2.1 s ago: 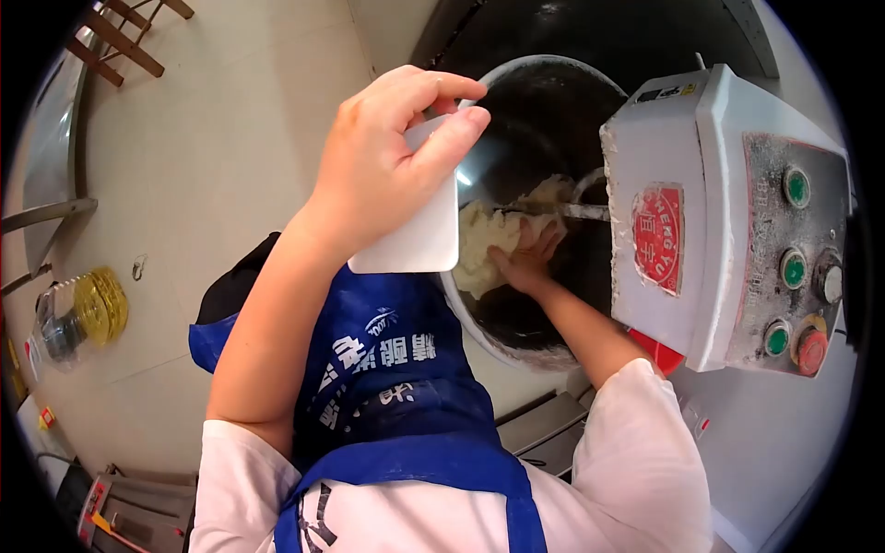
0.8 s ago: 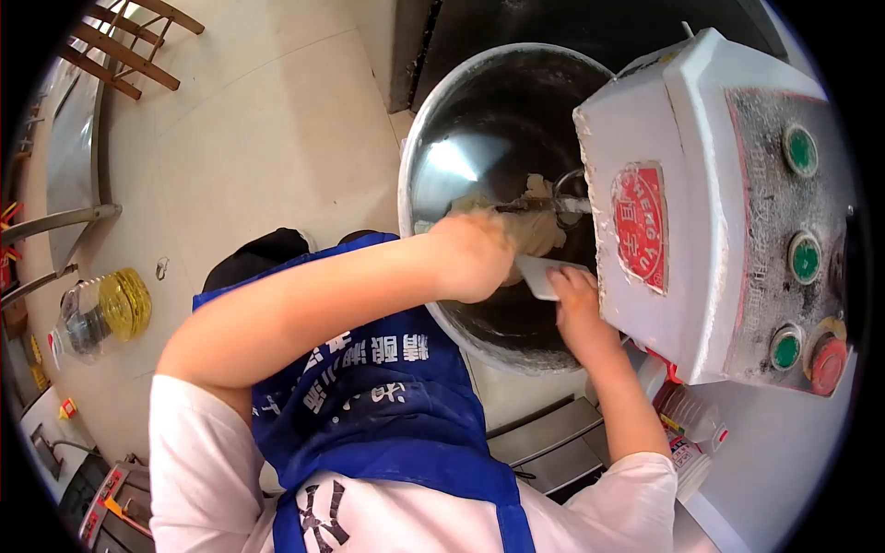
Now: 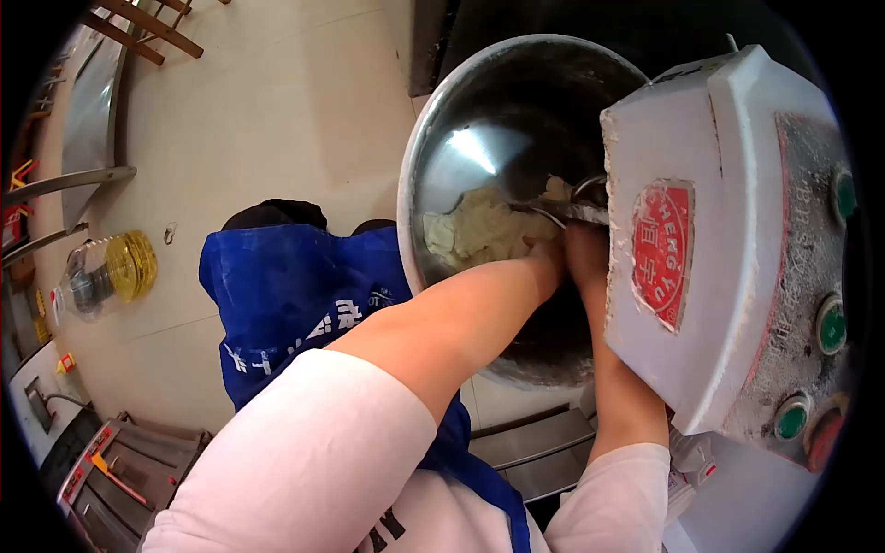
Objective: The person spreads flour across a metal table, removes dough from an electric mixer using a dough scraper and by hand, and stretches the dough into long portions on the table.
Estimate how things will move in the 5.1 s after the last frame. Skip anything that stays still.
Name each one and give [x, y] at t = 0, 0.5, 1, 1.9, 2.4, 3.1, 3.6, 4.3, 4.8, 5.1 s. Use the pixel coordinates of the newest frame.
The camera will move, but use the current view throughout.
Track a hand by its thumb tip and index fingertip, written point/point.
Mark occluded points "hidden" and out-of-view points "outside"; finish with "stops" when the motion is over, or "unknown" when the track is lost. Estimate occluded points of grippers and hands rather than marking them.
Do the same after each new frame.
white plastic dough scraper: hidden hidden hidden hidden hidden hidden hidden [153, 296] [330, 83] [320, 95]
large lump of dough: [484, 231] [487, 239] [488, 231] [482, 214] [492, 188] hidden hidden hidden hidden hidden
small lump of dough: [557, 189] [557, 189] [557, 189] hidden hidden hidden hidden hidden [557, 172] [558, 187]
left hand: [549, 278]/[560, 261] [523, 290]/[531, 276] [506, 322]/[507, 308] [500, 181]/[495, 172] [521, 151]/[490, 121] unknown
right hand: [570, 225]/[573, 225] [558, 245]/[561, 253] [603, 223]/[617, 225] [509, 245]/[508, 251] [471, 215]/[473, 219] unknown

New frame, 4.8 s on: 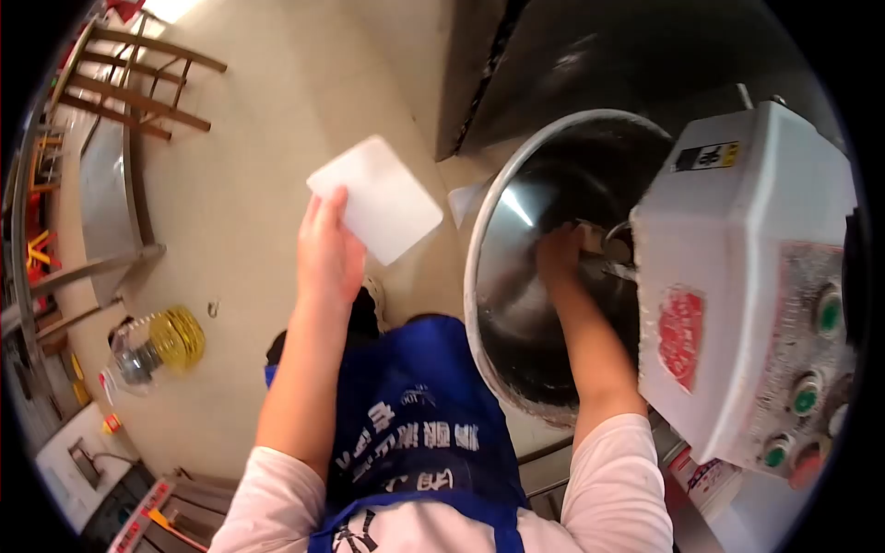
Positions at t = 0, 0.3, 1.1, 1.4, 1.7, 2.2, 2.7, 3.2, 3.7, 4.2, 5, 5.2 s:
white plastic dough scraper: [378, 199] [384, 235] [453, 216] [474, 242] [468, 253] [462, 254] [478, 294] [670, 461] [665, 454] [650, 475] [367, 300] [364, 287]
small lump of dough: [589, 238] [589, 242] [579, 262] [577, 266] [578, 268] [550, 289] [576, 280] stops
left hand: [336, 182]/[346, 164] [331, 236]/[342, 206] [386, 210]/[391, 167] [427, 222]/[438, 189] [429, 231]/[447, 201] [423, 235]/[437, 202] [410, 225]/[456, 209] [741, 425]/[786, 408] [756, 445]/[772, 426] [720, 455]/[744, 449] [321, 225]/[386, 211] [330, 212]/[393, 200]
right hand: [551, 245]/[557, 243] [542, 257]/[547, 249] [589, 264]/[588, 253] [595, 255]/[589, 243] [592, 230]/[595, 217] [579, 267]/[578, 256] [574, 313]/[584, 293] [567, 353]/[573, 312] [551, 378]/[558, 351] [553, 362]/[561, 328] [553, 364]/[561, 344] [553, 364]/[563, 344]

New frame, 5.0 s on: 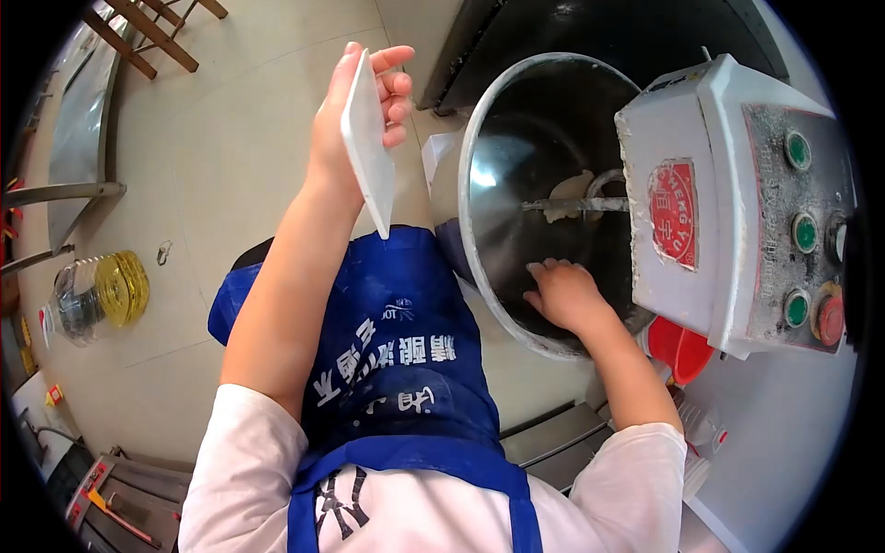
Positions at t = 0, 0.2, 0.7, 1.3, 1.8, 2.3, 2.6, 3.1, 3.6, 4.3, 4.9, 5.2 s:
white plastic dough scraper: [368, 141] [363, 139] [372, 137] [404, 158] [434, 185] [425, 166] [518, 257] [716, 319] [724, 330] [690, 199] [380, 151] [355, 154]
small lump of dough: [568, 196] [568, 196] [568, 196] [575, 199] [569, 197] [545, 237] hidden hidden hidden hidden [517, 267] [516, 267]
left hand: [352, 47]/[411, 55] [355, 53]/[413, 59] [370, 51]/[424, 63] [413, 63]/[461, 87] [439, 93]/[473, 117] [416, 67]/[452, 82] [558, 161]/[585, 123] [762, 276]/[812, 240] [774, 277]/[816, 261] [762, 320]/[781, 309] [363, 48]/[402, 41] [335, 53]/[377, 42]
right hand: [532, 295]/[539, 275] [531, 297]/[541, 277] [578, 238]/[596, 211] [578, 237]/[596, 214] [575, 203]/[579, 175] [570, 250]/[572, 247] [557, 226]/[572, 207] [551, 209]/[568, 192] [542, 209]/[561, 192] [524, 235]/[545, 229] [538, 255]/[540, 262] [551, 248]/[555, 244]

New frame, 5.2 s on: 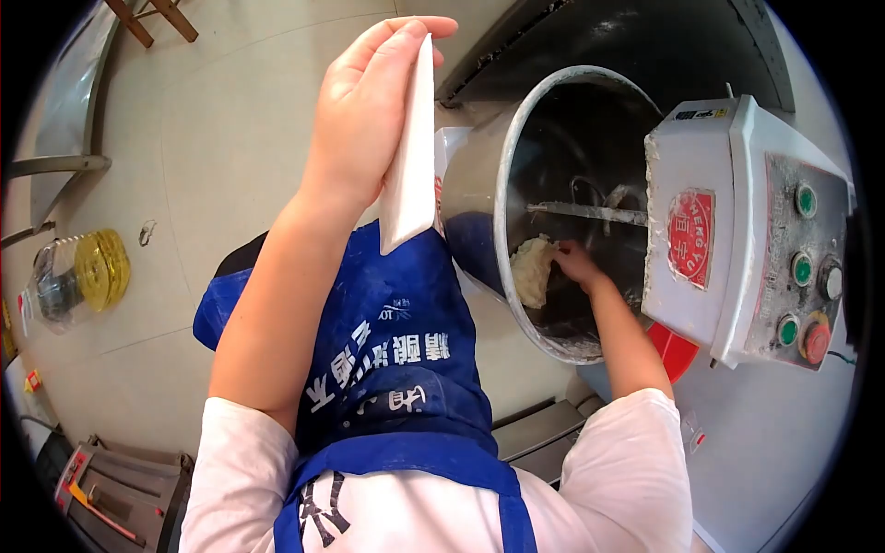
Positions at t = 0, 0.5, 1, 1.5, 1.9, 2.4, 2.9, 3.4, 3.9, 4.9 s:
white plastic dough scraper: [411, 145] [431, 154] [464, 163] [483, 159] [496, 160] [492, 148] [490, 157] [499, 152] [496, 158] [507, 159]
left hand: [411, 29]/[449, 27] [442, 38]/[474, 38] [482, 43]/[505, 54] [503, 33]/[526, 46] [516, 39]/[536, 51] [507, 36]/[527, 49] [500, 43]/[521, 59] [500, 41]/[523, 55] [499, 45]/[519, 62] [509, 50]/[526, 67]
right hand: [551, 251]/[554, 247] [604, 232]/[608, 217] [611, 221]/[616, 203] [609, 230]/[617, 210] [617, 217]/[622, 199] [581, 235]/[577, 236] [585, 184]/[579, 184] [584, 188]/[581, 189] [582, 195]/[585, 193] [575, 198]/[567, 202]

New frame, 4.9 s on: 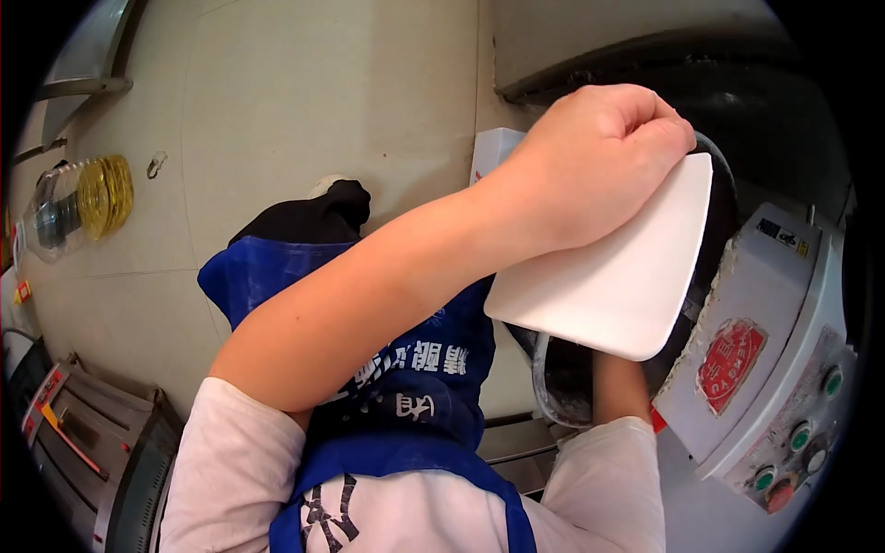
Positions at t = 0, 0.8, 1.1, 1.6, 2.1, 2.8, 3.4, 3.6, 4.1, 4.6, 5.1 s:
white plastic dough scraper: [615, 270] [606, 278] [612, 274] [603, 259] [601, 249] [599, 271] [594, 274] [593, 264] [598, 264] [574, 221] [598, 314]
left hand: [678, 141]/[676, 159] [686, 165]/[684, 183] [688, 160]/[688, 177] [681, 156]/[687, 169] [683, 166]/[691, 184] [688, 164]/[691, 176] [682, 169]/[686, 178] [686, 165]/[688, 171] [688, 173]/[691, 192] [668, 123]/[678, 154] [719, 232]/[715, 185]
right hand: [621, 243]/[612, 244] [560, 242]/[563, 247] [563, 237]/[563, 244] [568, 237]/[575, 231] [571, 226]/[581, 220] [579, 236]/[588, 227] [568, 236]/[581, 231] [563, 223]/[570, 221] [538, 271]/[552, 240] [542, 348]/[556, 312] [606, 327]/[599, 307]

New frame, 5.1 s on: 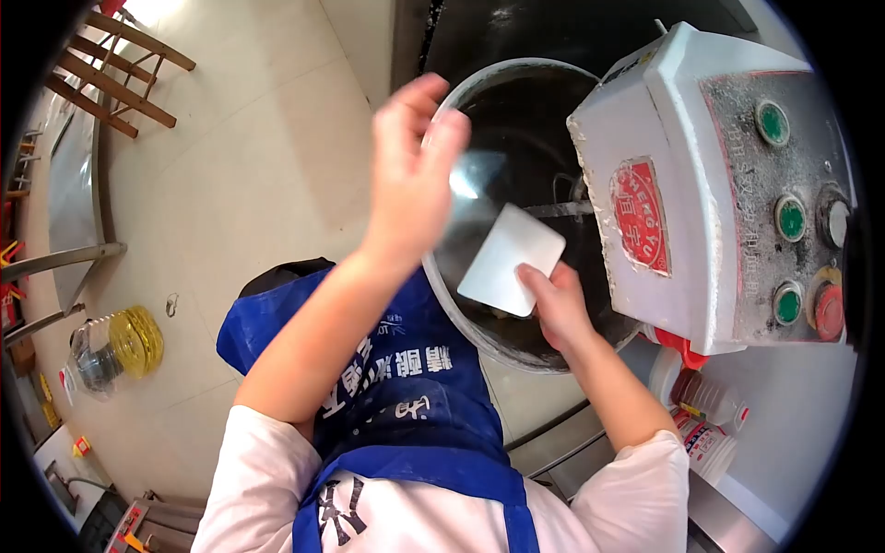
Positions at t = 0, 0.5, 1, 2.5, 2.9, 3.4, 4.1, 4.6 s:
white plastic dough scraper: [512, 260] [494, 241] [464, 195] [571, 252] [545, 249] [520, 251] [505, 305] [378, 224]
small lump of dough: [497, 273] [498, 276] [498, 276] [516, 264] [516, 264] [489, 251] [293, 180] [219, 245]
left hand: [457, 119]/[446, 93] [389, 119]/[406, 106] [416, 138]/[432, 128] [541, 260]/[539, 261] [538, 260]/[534, 258] [488, 248]/[497, 238] [232, 178]/[268, 130] [201, 227]/[235, 199]
right hand: [522, 266]/[513, 254] [494, 243]/[493, 244] [461, 202]/[456, 208] [589, 261]/[598, 233] [548, 246]/[554, 234] [523, 248]/[518, 235] [515, 304]/[514, 304] [385, 257]/[430, 231]

